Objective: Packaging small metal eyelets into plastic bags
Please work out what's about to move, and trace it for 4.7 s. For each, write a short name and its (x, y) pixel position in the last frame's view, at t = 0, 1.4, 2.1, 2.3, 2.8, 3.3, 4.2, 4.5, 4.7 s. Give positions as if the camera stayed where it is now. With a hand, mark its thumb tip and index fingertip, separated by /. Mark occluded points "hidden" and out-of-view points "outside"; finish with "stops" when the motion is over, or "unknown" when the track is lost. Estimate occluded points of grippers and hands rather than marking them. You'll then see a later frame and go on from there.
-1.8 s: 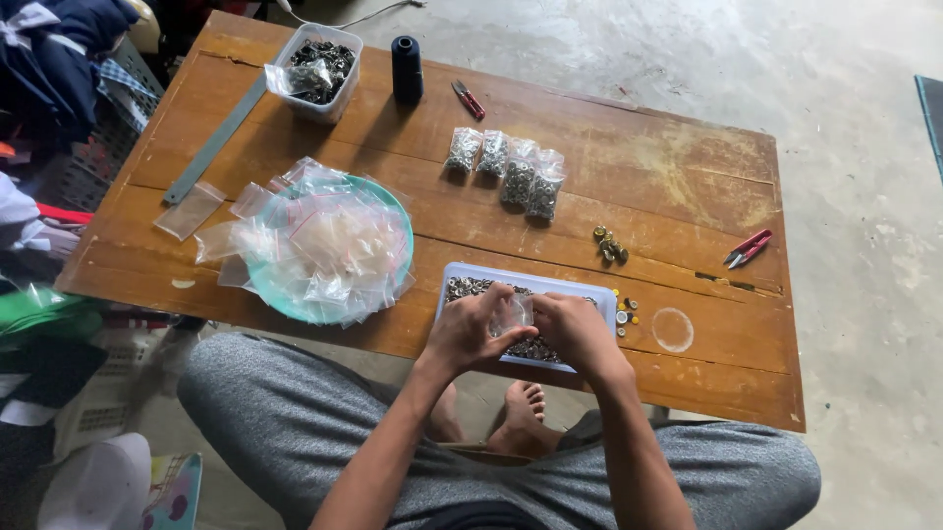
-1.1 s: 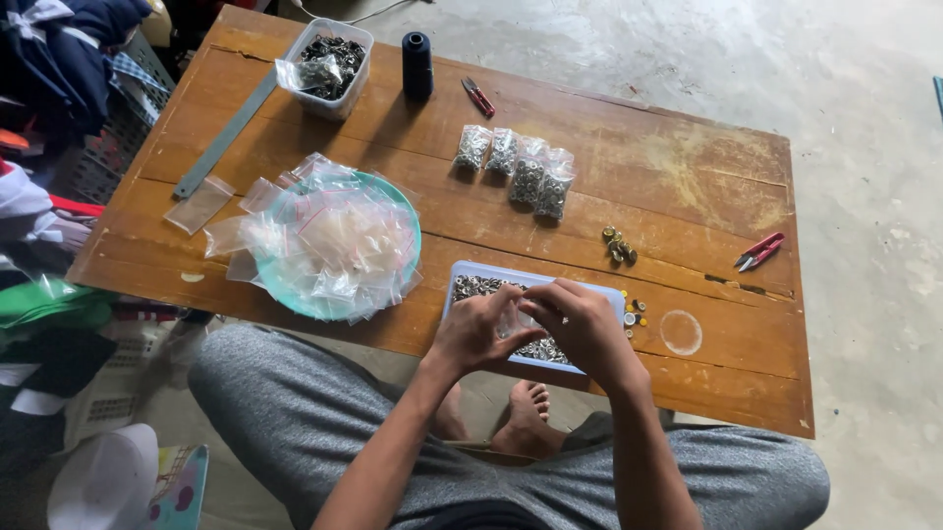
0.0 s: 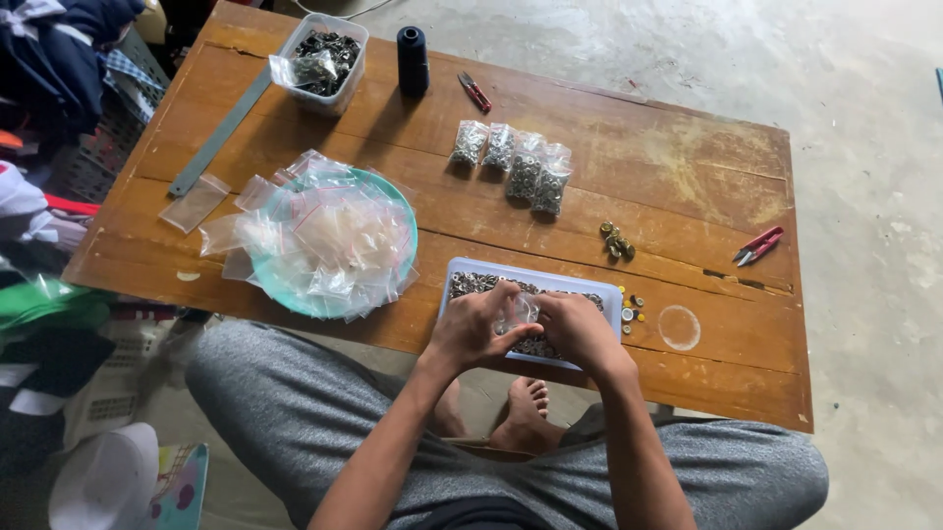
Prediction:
right hand: (539, 316)/(539, 317) (526, 291)/(517, 287) (544, 290)/(532, 282) (551, 303)/(543, 298) (537, 321)/(533, 311) (540, 307)/(537, 296) (545, 303)/(537, 296) (531, 310)/(524, 302) (538, 306)/(527, 292)

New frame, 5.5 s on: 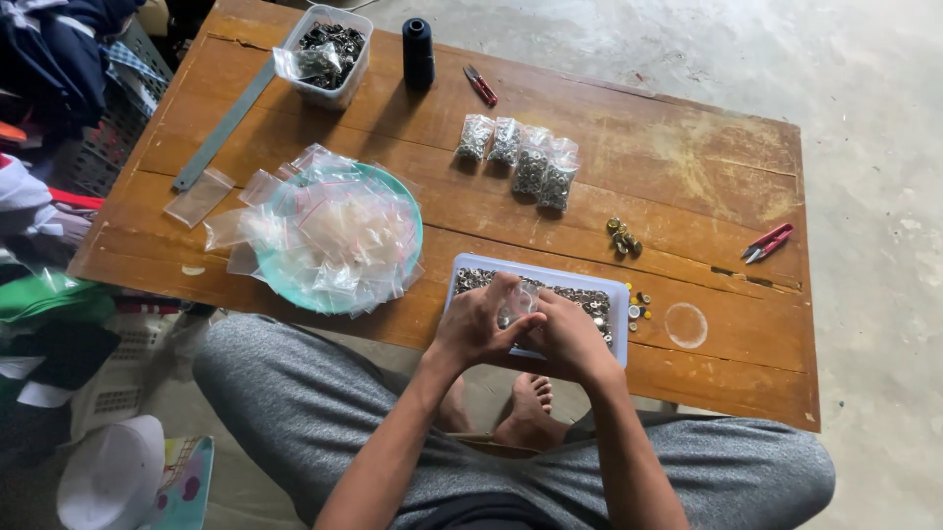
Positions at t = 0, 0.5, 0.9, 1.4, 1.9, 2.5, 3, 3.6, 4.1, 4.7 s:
right hand: (526, 324)/(528, 321) (548, 308)/(537, 300) (547, 310)/(534, 294) (548, 308)/(529, 293) (557, 306)/(530, 303) (570, 298)/(549, 286) (522, 325)/(527, 310) (549, 299)/(544, 290) (547, 305)/(535, 300) (540, 309)/(531, 295)

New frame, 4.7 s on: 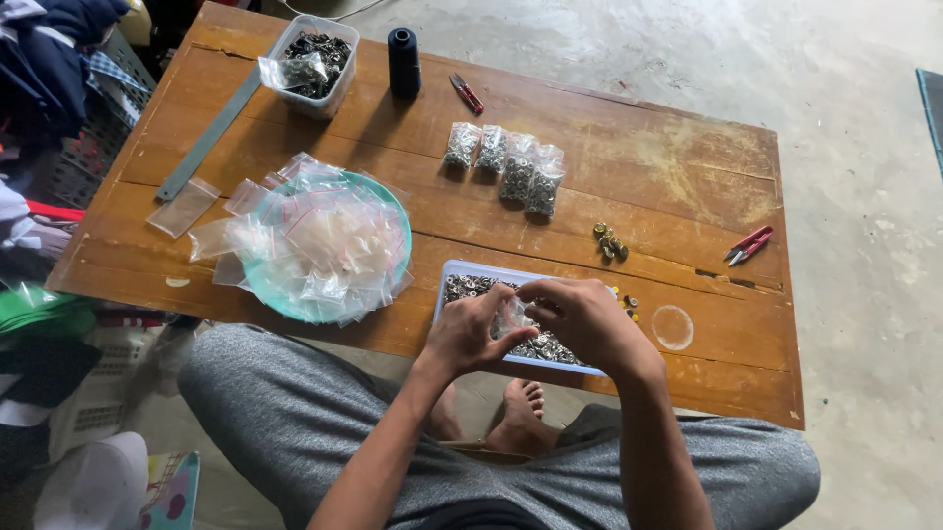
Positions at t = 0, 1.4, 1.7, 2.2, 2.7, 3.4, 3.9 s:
small clear zip bag: (510, 317) (501, 299) (501, 283) (501, 295) (507, 301) stops
left hand: (533, 333)/(511, 302) (526, 323)/(502, 283) (513, 311)/(499, 257) (516, 310)/(505, 285) (524, 313)/(506, 295) (524, 323)/(514, 297) (519, 324)/(512, 287)
right hand: (528, 313)/(519, 300) (549, 298)/(536, 281) (557, 316)/(555, 297) (533, 323)/(522, 308) (550, 309)/(538, 302) (545, 299)/(527, 283) (559, 301)/(549, 286)

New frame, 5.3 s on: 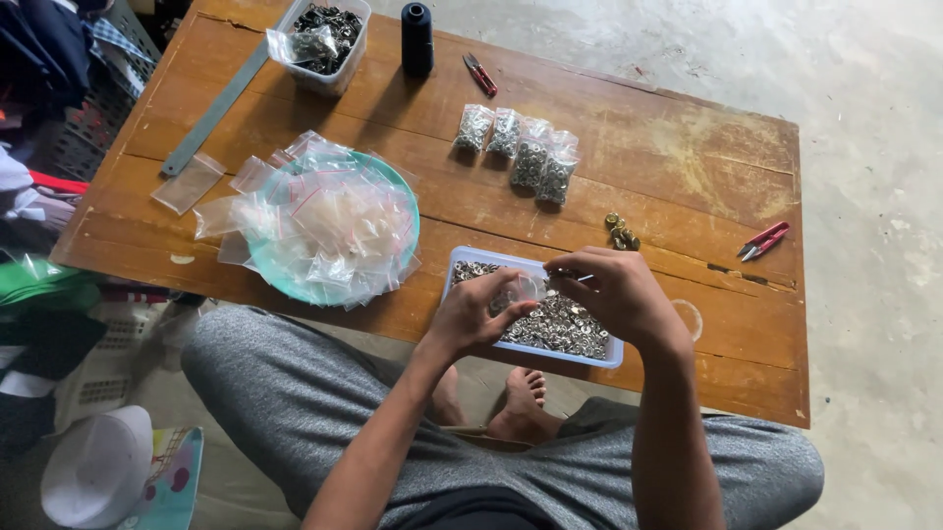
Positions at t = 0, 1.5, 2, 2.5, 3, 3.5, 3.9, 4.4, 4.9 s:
right hand: (561, 286)/(545, 266) (515, 306)/(519, 298) (558, 286)/(545, 273) (545, 284)/(533, 271) (542, 284)/(534, 269) (544, 279)/(532, 266) (548, 277)/(533, 262) (552, 280)/(534, 265) (546, 280)/(530, 269)

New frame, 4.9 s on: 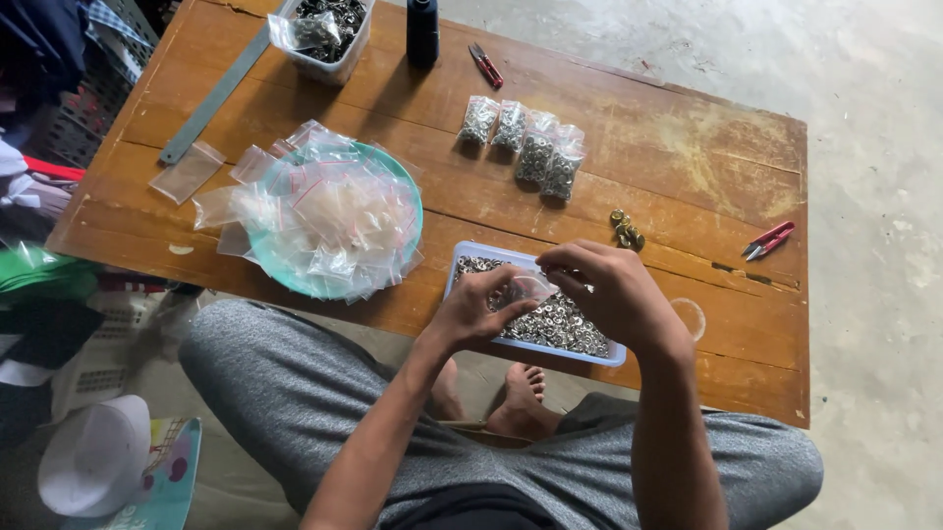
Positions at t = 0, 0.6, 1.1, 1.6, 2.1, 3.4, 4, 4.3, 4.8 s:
small clear zip bag: (526, 289) (521, 289) (518, 289) (513, 272) (512, 279) (523, 289) (528, 289) (528, 287) (510, 279)
left hand: (536, 309)/(534, 285) (531, 297)/(526, 291) (538, 298)/(528, 288) (525, 288)/(517, 265) (529, 294)/(517, 266) (537, 305)/(534, 275) (536, 315)/(537, 278) (533, 306)/(530, 286) (533, 292)/(512, 283)
right hand: (553, 279)/(537, 267) (549, 279)/(533, 264) (552, 268)/(536, 260) (571, 302)/(562, 293) (539, 313)/(531, 300) (553, 274)/(541, 261) (558, 267)/(546, 258) (571, 278)/(564, 269) (522, 303)/(520, 284)

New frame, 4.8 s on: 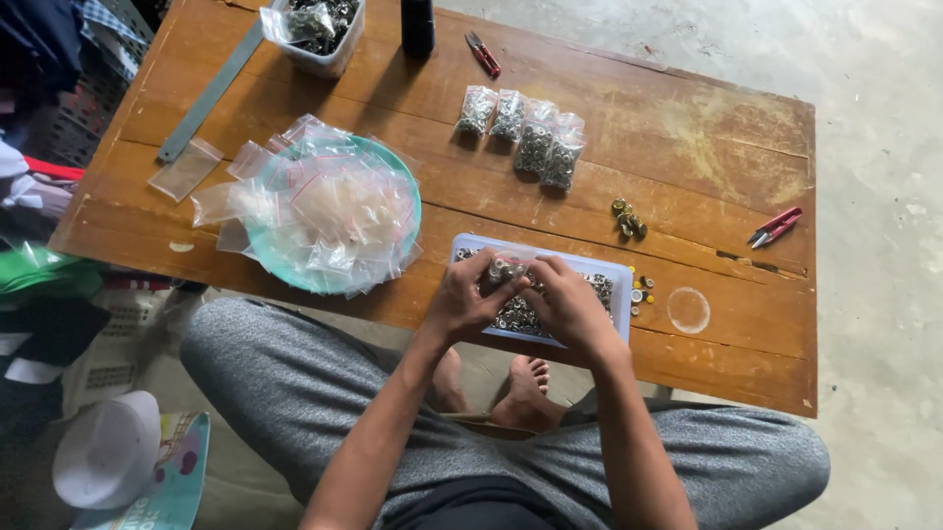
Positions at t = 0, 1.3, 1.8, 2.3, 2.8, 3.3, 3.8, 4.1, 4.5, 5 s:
small clear zip bag: (507, 271) (518, 279) (522, 280) (522, 282) (521, 281) (523, 276) (530, 279) (534, 285) (528, 284) (527, 270)
left hand: (530, 284)/(508, 275) (535, 293)/(524, 281) (533, 293)/(520, 284) (535, 296)/(519, 281) (539, 297)/(526, 281) (526, 293)/(523, 282) (532, 305)/(534, 281) (539, 314)/(538, 284) (529, 298)/(525, 290) (531, 287)/(520, 284)
right hand: (520, 295)/(518, 276) (544, 274)/(535, 262) (545, 272)/(534, 260) (546, 273)/(532, 261) (560, 260)/(547, 250) (544, 292)/(538, 276) (549, 286)/(549, 278) (554, 285)/(550, 275) (544, 284)/(544, 278) (542, 277)/(540, 268)

